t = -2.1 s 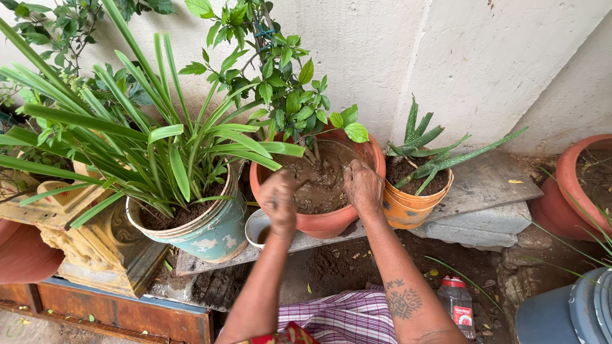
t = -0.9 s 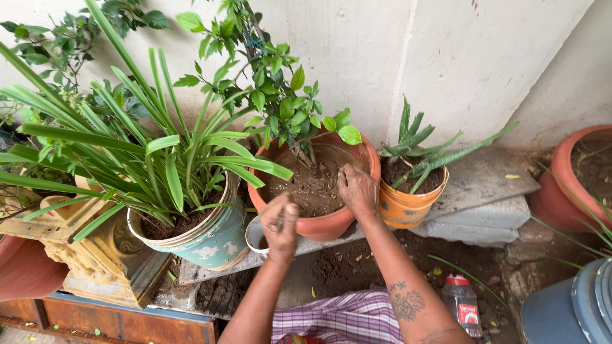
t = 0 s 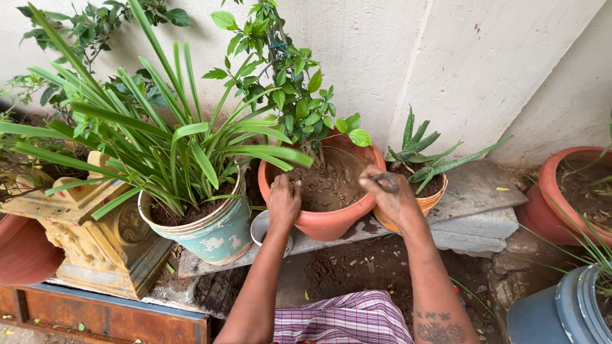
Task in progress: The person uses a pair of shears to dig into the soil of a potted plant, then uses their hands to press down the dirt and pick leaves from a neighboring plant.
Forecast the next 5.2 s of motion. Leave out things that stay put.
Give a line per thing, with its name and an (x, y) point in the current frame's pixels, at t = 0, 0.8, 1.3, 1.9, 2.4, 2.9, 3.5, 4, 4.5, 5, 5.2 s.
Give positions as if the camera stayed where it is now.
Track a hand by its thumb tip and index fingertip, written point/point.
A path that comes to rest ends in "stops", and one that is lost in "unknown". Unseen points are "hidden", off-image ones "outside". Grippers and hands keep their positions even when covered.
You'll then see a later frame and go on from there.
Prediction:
metal digging tool with looped handle (shears): (379, 181) (376, 207) (384, 203) (378, 179) (377, 175) (375, 190) (373, 206) (344, 207) (338, 196) (359, 207) (336, 209)
left hand: (303, 182)/(293, 177) (289, 187)/(285, 172) (289, 193)/(280, 172) (290, 193)/(281, 173) (289, 195)/(282, 174) (289, 193)/(281, 175) (287, 195)/(281, 180) (283, 193)/(275, 173) (284, 193)/(277, 176) (281, 194)/(279, 181) (281, 195)/(278, 182)
right hand: (362, 181)/(365, 188) (354, 201)/(348, 204) (371, 196)/(367, 200) (366, 174)/(364, 178) (368, 169)/(365, 175) (359, 186)/(360, 192) (359, 199)/(355, 203) (325, 204)/(322, 205) (320, 195)/(317, 197) (344, 200)/(344, 204) (321, 206)/(316, 209)

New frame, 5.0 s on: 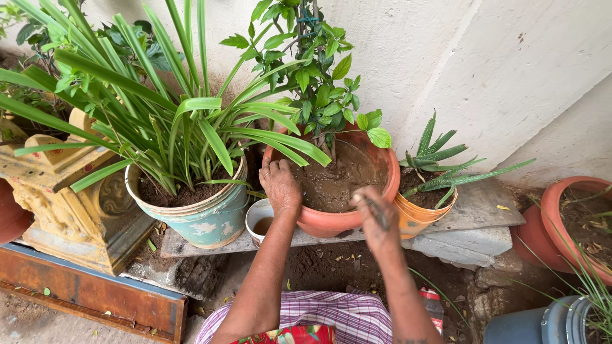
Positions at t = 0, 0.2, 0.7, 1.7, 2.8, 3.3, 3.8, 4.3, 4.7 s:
metal digging tool with looped handle (shears): (372, 207) (352, 207) (388, 208) (383, 187) (377, 208) (413, 195) (362, 209) (377, 214) (402, 201)
right hand: (358, 198)/(356, 202) (336, 202)/(329, 204) (375, 198)/(370, 205) (367, 183)/(361, 186) (365, 197)/(361, 203) (397, 187)/(391, 189) (345, 201)/(338, 201) (364, 203)/(358, 205) (381, 195)/(374, 192)

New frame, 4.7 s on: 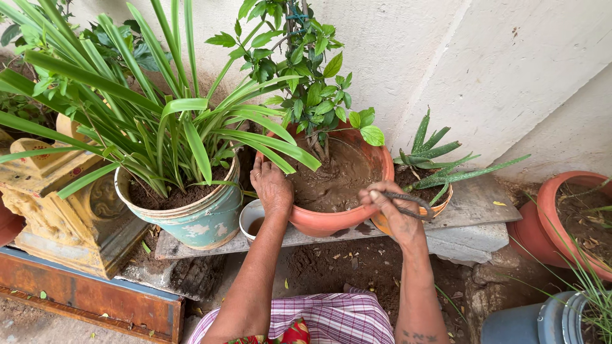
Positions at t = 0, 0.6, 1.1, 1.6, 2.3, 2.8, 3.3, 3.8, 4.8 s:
metal digging tool with looped handle (shears): (394, 200) (382, 207) (387, 205) (371, 214) (342, 173) (394, 182) (370, 143) (396, 191) (396, 183)
right hand: (373, 194)/(366, 191) (365, 203)/(358, 199) (367, 201)/(360, 200) (354, 207)/(347, 208) (323, 169)/(317, 175) (380, 175)/(374, 174) (359, 134)/(355, 136) (384, 183)/(378, 185) (378, 174)/(376, 170)

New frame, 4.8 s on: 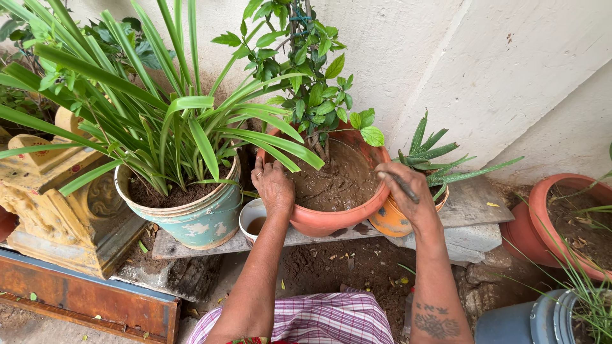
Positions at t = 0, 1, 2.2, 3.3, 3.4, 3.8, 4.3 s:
metal digging tool with looped handle (shears): (398, 182) (411, 174) (344, 206) (343, 182) (362, 189) (392, 194) (369, 221)
right hand: (381, 173)/(378, 169) (400, 165)/(395, 167) (326, 203)/(320, 201) (322, 179)/(316, 178) (341, 187)/(334, 189) (380, 184)/(375, 182) (348, 213)/(341, 208)

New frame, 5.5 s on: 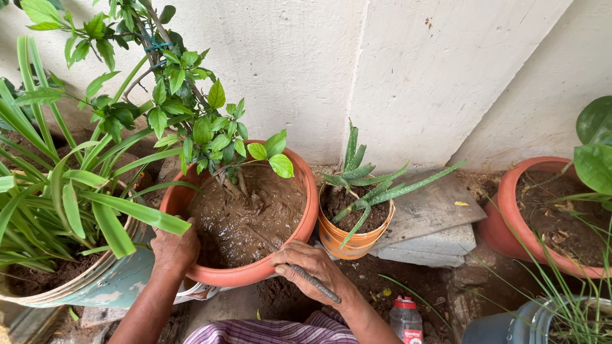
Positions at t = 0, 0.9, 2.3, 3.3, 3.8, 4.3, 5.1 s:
metal digging tool with looped handle (shears): (296, 269) (346, 210) (343, 198) (366, 194) (351, 199) (354, 195) (364, 189)
left hand: (191, 235)/(194, 224) (251, 167)/(248, 163) (267, 167)/(264, 152) (268, 172)/(263, 162) (267, 171)/(263, 160) (268, 171)/(264, 159) (275, 170)/(272, 149)
right hand: (278, 267)/(276, 262) (322, 196)/(319, 191) (322, 191)/(317, 190) (350, 185)/(345, 183) (333, 190)/(329, 191) (337, 183)/(334, 184) (348, 178)/(344, 183)

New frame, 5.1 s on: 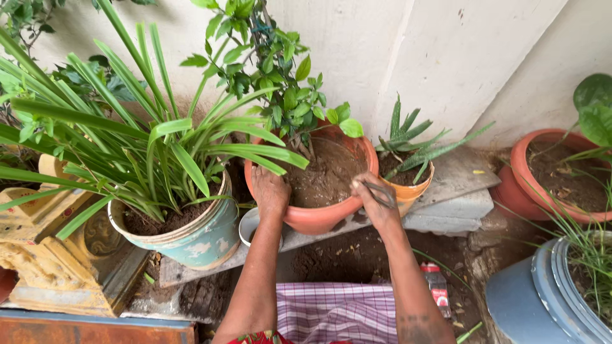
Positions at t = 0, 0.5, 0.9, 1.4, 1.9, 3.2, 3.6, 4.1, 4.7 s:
metal digging tool with looped handle (shears): (372, 190) (383, 181) (391, 181) (380, 175) (363, 193) (353, 194) (342, 193) (348, 187) (334, 196)
left hand: (280, 178)/(275, 157) (283, 178)/(277, 158) (282, 176)/(275, 157) (281, 178)/(277, 159) (279, 183)/(273, 151) (267, 174)/(261, 160) stops
right hand: (356, 181)/(351, 186) (366, 176)/(362, 177) (372, 173)/(368, 173) (365, 165)/(360, 166) (352, 179)/(350, 184) (331, 194)/(329, 197) (322, 190)/(319, 196) (324, 182)/(321, 186) (318, 189)/(314, 194)

